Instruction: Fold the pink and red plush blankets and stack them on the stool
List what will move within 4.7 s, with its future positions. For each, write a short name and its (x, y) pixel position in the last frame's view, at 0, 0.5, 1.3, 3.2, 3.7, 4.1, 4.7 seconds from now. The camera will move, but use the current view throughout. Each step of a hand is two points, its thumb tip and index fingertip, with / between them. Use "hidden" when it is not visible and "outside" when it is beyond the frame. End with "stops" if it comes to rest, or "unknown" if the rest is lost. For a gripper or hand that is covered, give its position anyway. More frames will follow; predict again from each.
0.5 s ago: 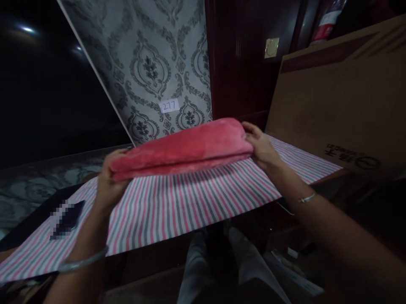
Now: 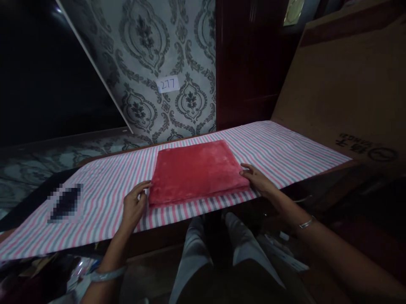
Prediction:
left hand: (146, 192)/(154, 185) (186, 178)/(179, 166) (193, 153)/(186, 145) (156, 159)/(159, 159) (160, 162)/(160, 159) (162, 163)/(159, 162) (164, 166)/(162, 159)
right hand: (239, 169)/(239, 162) (201, 176)/(200, 162) (200, 148)/(200, 139) (226, 153)/(229, 151) (223, 153)/(227, 154) stops

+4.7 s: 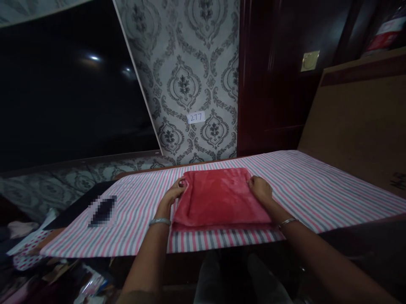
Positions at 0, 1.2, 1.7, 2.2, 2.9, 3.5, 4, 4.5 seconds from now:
left hand: (189, 187)/(187, 180) (186, 186)/(185, 187) (186, 187)/(182, 191) (189, 197)/(186, 201) (187, 180)/(188, 182) unknown
right hand: (248, 181)/(250, 183) (250, 178)/(251, 181) (255, 184)/(256, 187) (260, 196)/(268, 206) (252, 176)/(252, 175) (241, 166)/(243, 168) (242, 167)/(243, 162) (232, 187)/(233, 177)

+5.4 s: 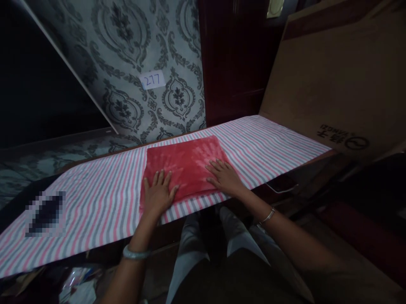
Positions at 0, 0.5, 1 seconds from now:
left hand: (176, 185)/(170, 172) (151, 190)/(143, 183) (151, 182)/(144, 177)
right hand: (206, 179)/(205, 167) (226, 175)/(223, 166) (223, 165)/(224, 160)

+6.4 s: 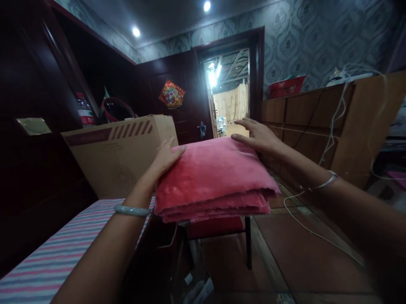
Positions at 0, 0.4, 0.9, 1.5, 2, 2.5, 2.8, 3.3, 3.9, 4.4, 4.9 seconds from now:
left hand: (187, 148)/(178, 139) (212, 165)/(202, 151) (211, 165)/(202, 153) (199, 172)/(196, 156) (230, 203)/(230, 168) (216, 193)/(230, 182) (217, 203)/(230, 183) (194, 205)/(206, 184) (169, 206)/(178, 185) (166, 206)/(173, 185) (149, 225)/(156, 202)
right hand: (229, 138)/(229, 123) (212, 162)/(209, 149) (212, 163)/(210, 153) (216, 172)/(206, 150) (202, 149)/(198, 137) (200, 158)/(197, 153) (198, 156)/(197, 152) (198, 156)/(195, 150) (200, 158)/(196, 149) (202, 154)/(199, 144) (194, 167)/(187, 153)

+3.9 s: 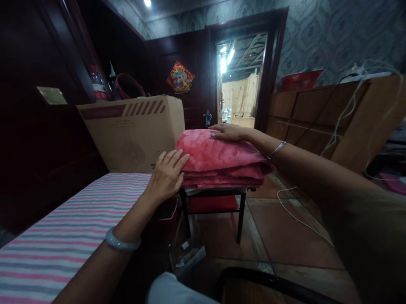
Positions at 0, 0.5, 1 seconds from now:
left hand: (181, 172)/(189, 156) (178, 172)/(184, 156) (163, 186)/(169, 169)

